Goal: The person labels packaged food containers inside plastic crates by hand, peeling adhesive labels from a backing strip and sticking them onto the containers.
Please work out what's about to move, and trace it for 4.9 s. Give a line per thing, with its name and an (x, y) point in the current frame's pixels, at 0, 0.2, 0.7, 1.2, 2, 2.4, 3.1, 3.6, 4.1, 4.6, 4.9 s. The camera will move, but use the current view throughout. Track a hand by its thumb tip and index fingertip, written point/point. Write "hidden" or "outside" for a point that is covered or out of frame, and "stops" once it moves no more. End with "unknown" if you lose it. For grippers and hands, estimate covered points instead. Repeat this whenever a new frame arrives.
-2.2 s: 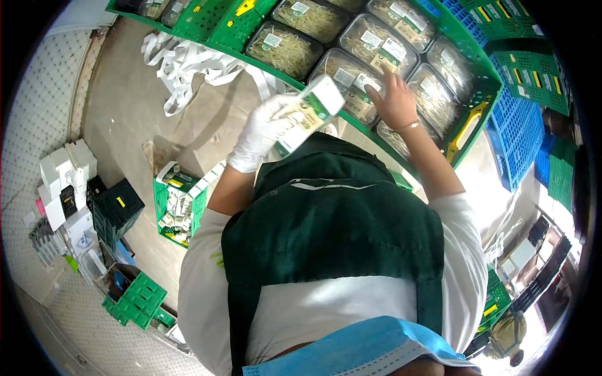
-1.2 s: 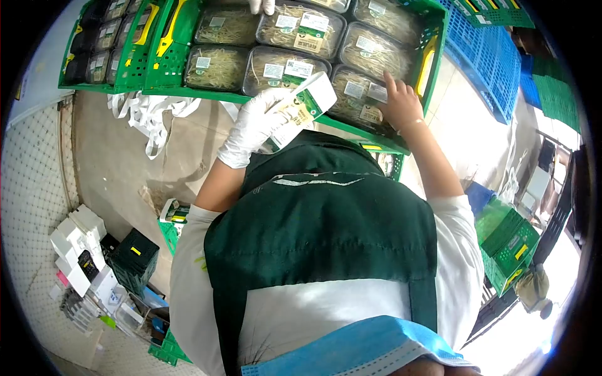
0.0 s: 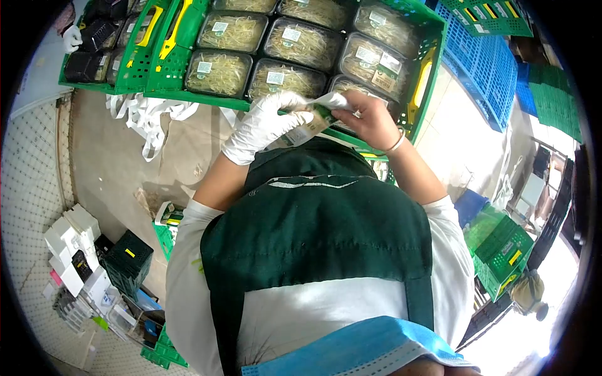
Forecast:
label backing strip: (309, 120) (315, 116) (257, 102) (190, 130) (168, 103) (163, 102) (179, 88) (173, 84) (232, 66) (228, 85) (226, 90)
green and white product label: (325, 108) (334, 99) (393, 31) (295, 0) hidden hidden hidden hidden hidden hidden hidden
green and white product label: hidden hidden hidden (226, 134) (223, 72) stops
green and white product label: hidden hidden hidden hidden (179, 99) (232, 35) (238, 33) stops
green and white product label: hidden hidden hidden hidden hidden hidden (202, 82) outside stops
green and white product label: hidden hidden hidden hidden hidden hidden hidden hidden (271, 60) (324, 12) (324, 12)
left hand: (303, 115)/(308, 109) (317, 109)/(315, 107) (243, 115)/(246, 102) (186, 121)/(187, 112) (166, 101)/(170, 96) (159, 106)/(162, 104) (179, 82)/(180, 84) (169, 92)/(173, 84) (225, 75)/(223, 77) (220, 97)/(220, 87) (222, 88)/(221, 82)
right hand: (336, 117)/(337, 103) (351, 91)/(351, 85) (386, 30)/(400, 17) (202, 104)/(201, 94) (178, 95)/(177, 89) (232, 31)/(236, 19) (194, 60)/(191, 55) (241, 4)/outside (263, 35)/(263, 31) (296, 20)/(308, 6) (242, 86)/(242, 77)

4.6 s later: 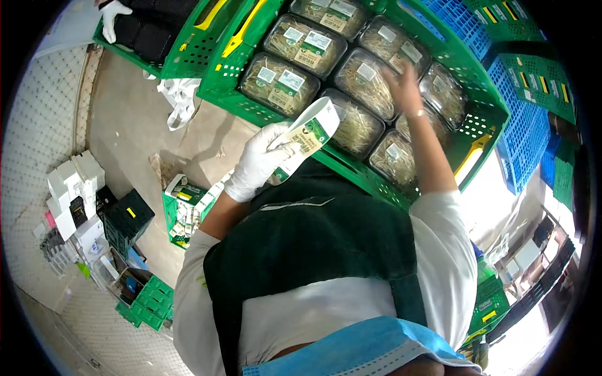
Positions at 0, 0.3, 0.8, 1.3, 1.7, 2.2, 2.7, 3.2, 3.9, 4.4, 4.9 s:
label backing strip: (307, 136) (305, 145) (290, 148) (256, 152) (259, 132) (283, 160) (332, 184) (334, 190) (311, 174) (282, 164) (306, 165)
green and white product label: hidden (320, 138) (383, 91) stops
green and white product label: hidden hidden hidden (257, 152) (262, 125) (350, 135) (355, 131) stops
green and white product label: hidden hidden hidden hidden hidden hidden (338, 189) (340, 197) (405, 168) stops
green and white product label: hidden hidden hidden hidden hidden hidden hidden hidden hidden (283, 165) (315, 161)
left hand: (296, 148)/(297, 134) (304, 143)/(303, 135) (280, 164)/(282, 157) (244, 165)/(250, 153) (258, 120)/(265, 108) (275, 162)/(279, 157) (334, 177)/(336, 173) (341, 182)/(345, 177) (303, 181)/(311, 163) (279, 161)/(285, 144) (310, 152)/(314, 143)
right hand: (385, 73)/(400, 60) (323, 145)/(325, 134) (384, 92)/(397, 77) (305, 56)/(309, 39) (275, 125)/(279, 110) (356, 130)/(362, 120) (344, 182)/(351, 168) (348, 192)/(352, 178) (413, 160)/(417, 153) (363, 142)/(373, 125) (316, 171)/(323, 149)

